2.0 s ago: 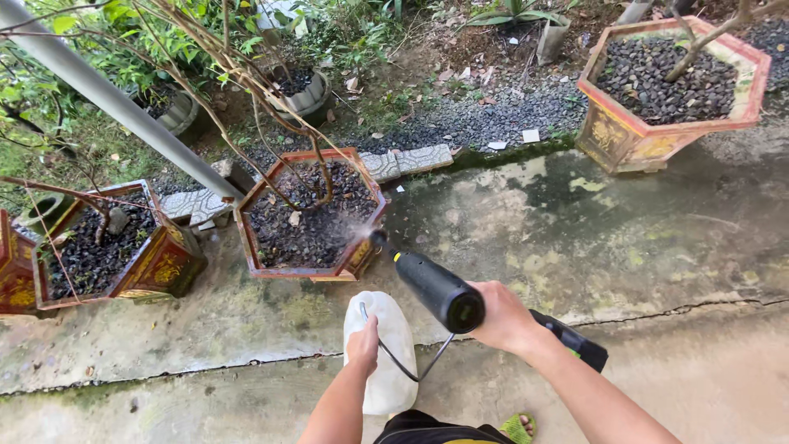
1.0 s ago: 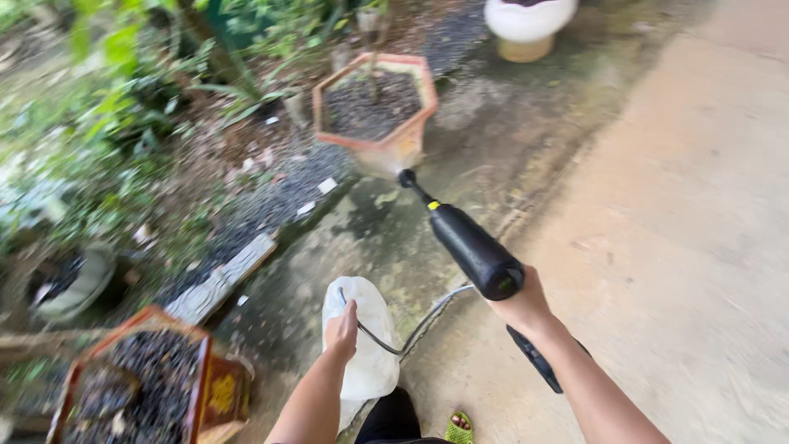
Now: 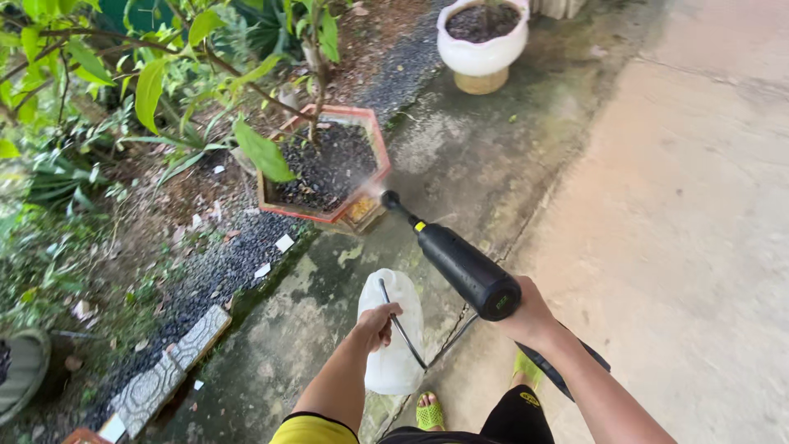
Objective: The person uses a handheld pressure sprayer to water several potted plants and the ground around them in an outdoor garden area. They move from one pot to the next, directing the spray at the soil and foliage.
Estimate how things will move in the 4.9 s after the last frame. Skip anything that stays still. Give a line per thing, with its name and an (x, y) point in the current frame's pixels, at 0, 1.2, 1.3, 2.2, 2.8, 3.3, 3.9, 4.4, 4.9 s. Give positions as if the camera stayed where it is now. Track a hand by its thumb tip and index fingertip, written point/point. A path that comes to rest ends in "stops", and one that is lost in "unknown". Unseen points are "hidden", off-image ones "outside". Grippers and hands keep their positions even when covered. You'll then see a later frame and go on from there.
black cordless pressure sprayer: (466, 270) (522, 170) (526, 169) (428, 148) (466, 118) (507, 95) (513, 101) (495, 102) (448, 129)
white plastic water jug: (392, 331) (446, 255) (447, 251) (399, 249) (404, 243) (450, 191) (470, 188) (450, 213) (409, 235)
left hand: (402, 308)/(389, 317) (434, 234)/(438, 250) (435, 229)/(440, 245) (387, 226)/(395, 238) (388, 221)/(397, 234) (436, 174)/(439, 186) (457, 170)/(463, 184) (434, 194)/(445, 210) (398, 213)/(409, 230)
right hand: (485, 307)/(484, 300) (556, 187)/(545, 179) (557, 189)/(548, 181) (454, 158)/(450, 152) (488, 130)/(485, 123) (531, 111)/(525, 105) (542, 108)/(534, 101) (522, 115)/(514, 106) (473, 139)/(467, 132)

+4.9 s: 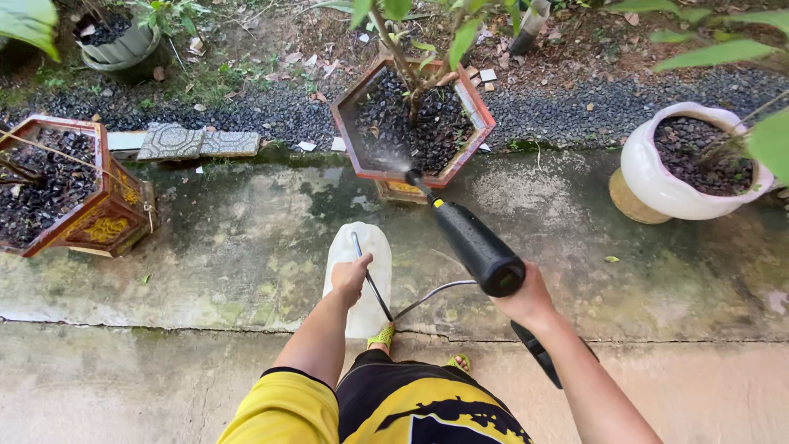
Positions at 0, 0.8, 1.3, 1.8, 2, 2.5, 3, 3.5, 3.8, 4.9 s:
black cordless pressure sprayer: (478, 248) (458, 236) (442, 216) (441, 203) (462, 210) (546, 261) (593, 324) (595, 347) (593, 324) (582, 265)
white plastic water jug: (359, 279) (346, 260) (366, 252) (352, 249) (350, 247) (377, 255) (401, 294) (405, 319) (406, 322) (420, 297)
left hand: (373, 253)/(365, 274) (365, 235)/(359, 254) (384, 228)/(376, 247) (370, 224)/(363, 244) (370, 222)/(363, 241) (403, 242)/(393, 251) (423, 279)/(420, 292) (426, 286)/(422, 311) (423, 284)/(419, 311) (441, 259)/(430, 288)
right hand: (484, 282)/(489, 269) (463, 269)/(470, 263) (450, 244)/(457, 241) (450, 229)/(454, 225) (466, 240)/(473, 232) (529, 283)/(541, 281) (574, 349)/(585, 354) (579, 373)/(588, 375) (578, 353)/(585, 343) (570, 295)/(587, 288)

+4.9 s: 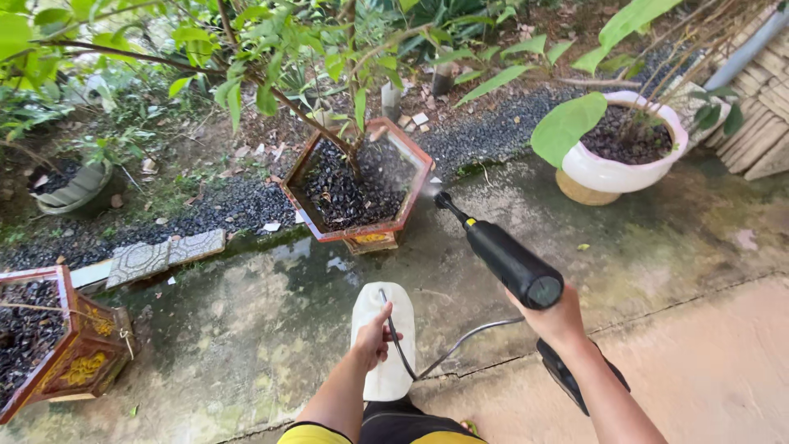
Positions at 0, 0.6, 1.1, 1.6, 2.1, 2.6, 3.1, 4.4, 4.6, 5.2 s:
black cordless pressure sprayer: (512, 264) (499, 272) (462, 291) (416, 308) (355, 258) (339, 259) (343, 251) (428, 245) (411, 247) (356, 230)
white plastic water jug: (383, 339) (380, 316) (361, 321) (328, 332) (344, 328) (350, 323) (316, 326) (361, 322) (359, 324) (322, 315)
left hand: (392, 296)/(392, 328) (392, 273)/(386, 303) (368, 282)/(367, 312) (338, 296)/(340, 324) (351, 291)/(351, 318) (357, 291)/(365, 304) (318, 283)/(327, 311) (366, 278)/(368, 310) (363, 280)/(367, 312) (325, 272)/(334, 303)
right hand: (510, 294)/(524, 283) (498, 301)/(508, 291) (473, 323)/(478, 313) (428, 342)/(430, 332) (358, 280)/(368, 271) (346, 281)/(357, 270) (348, 271)/(356, 262) (434, 268)/(443, 264) (417, 269)/(425, 267) (364, 250)/(373, 249)

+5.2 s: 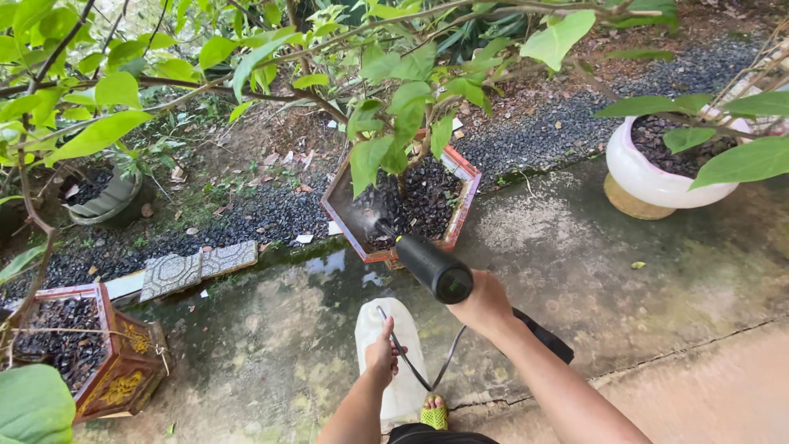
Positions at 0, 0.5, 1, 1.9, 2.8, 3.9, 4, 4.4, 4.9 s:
black cordless pressure sprayer: (433, 268) (484, 295) (488, 324) (567, 335) outside outside outside outside outside
white plastic water jug: (391, 358) (393, 354) (447, 375) (511, 432) (710, 382) outside outside outside outside
left hand: (392, 309)/(402, 342) (400, 307)/(406, 341) (457, 332)/(452, 366) (510, 378)/(513, 414) (725, 334)/(709, 367) outside outside outside outside
right hand: (444, 291)/(452, 289) (489, 321)/(501, 321) (503, 353)/(507, 343) (577, 365)/(583, 355) outside outside outside outside outside

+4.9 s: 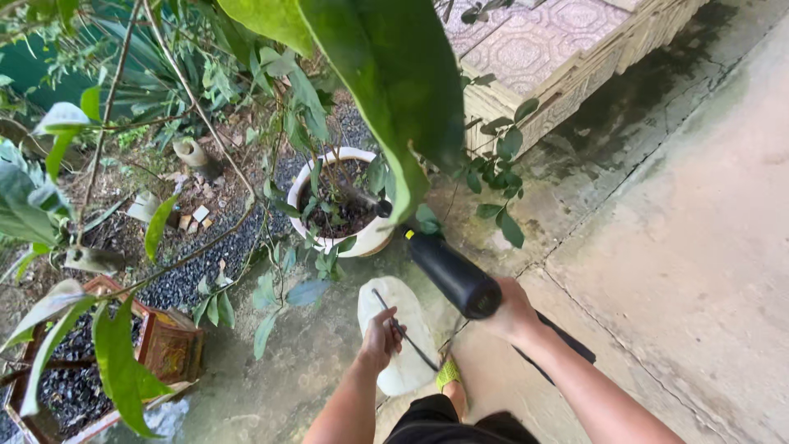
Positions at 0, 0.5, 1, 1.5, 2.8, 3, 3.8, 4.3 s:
black cordless pressure sprayer: (452, 274) (485, 274) (459, 258) (457, 261) (467, 253) (459, 251) (427, 252) (448, 266)
white plastic water jug: (397, 334) (390, 319) (384, 351) (384, 366) (412, 325) (401, 324) (363, 327) (379, 332)
left hand: (395, 298)/(401, 320) (393, 291)/(401, 297) (351, 315)/(370, 346) (348, 341)/(370, 372) (393, 285)/(409, 320) (381, 282)/(400, 317) (345, 283)/(364, 315) (368, 286)/(383, 321)
right hand: (472, 305)/(478, 298) (474, 284)/(476, 270) (478, 283)/(487, 278) (476, 284)/(479, 276) (490, 277)/(492, 271) (479, 279)/(482, 270) (442, 275)/(445, 270) (473, 292)/(472, 284)

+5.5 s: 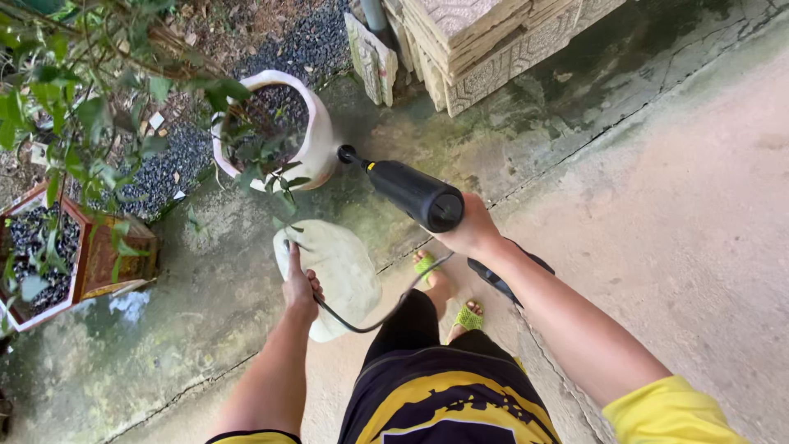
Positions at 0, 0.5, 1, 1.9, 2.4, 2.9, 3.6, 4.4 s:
black cordless pressure sprayer: (414, 195) (405, 121) (370, 87) (377, 60) (393, 31) outside outside (356, 34)
white plastic water jug: (327, 276) (352, 221) (352, 179) (398, 181) (394, 146) (384, 111) (369, 116) (379, 139)
left hand: (292, 244)/(306, 276) (326, 185)/(340, 212) (324, 146)/(344, 169) (361, 161)/(389, 177) (354, 125)/(381, 141) (350, 79)/(377, 104) (335, 84)/(361, 106) (341, 117)/(371, 133)
right hand: (424, 221)/(431, 209) (431, 144)/(431, 131) (401, 105)/(402, 91) (409, 70)/(403, 58) (423, 41)/(419, 27) (411, 7)/outside (396, 10)/outside (388, 46)/(383, 34)

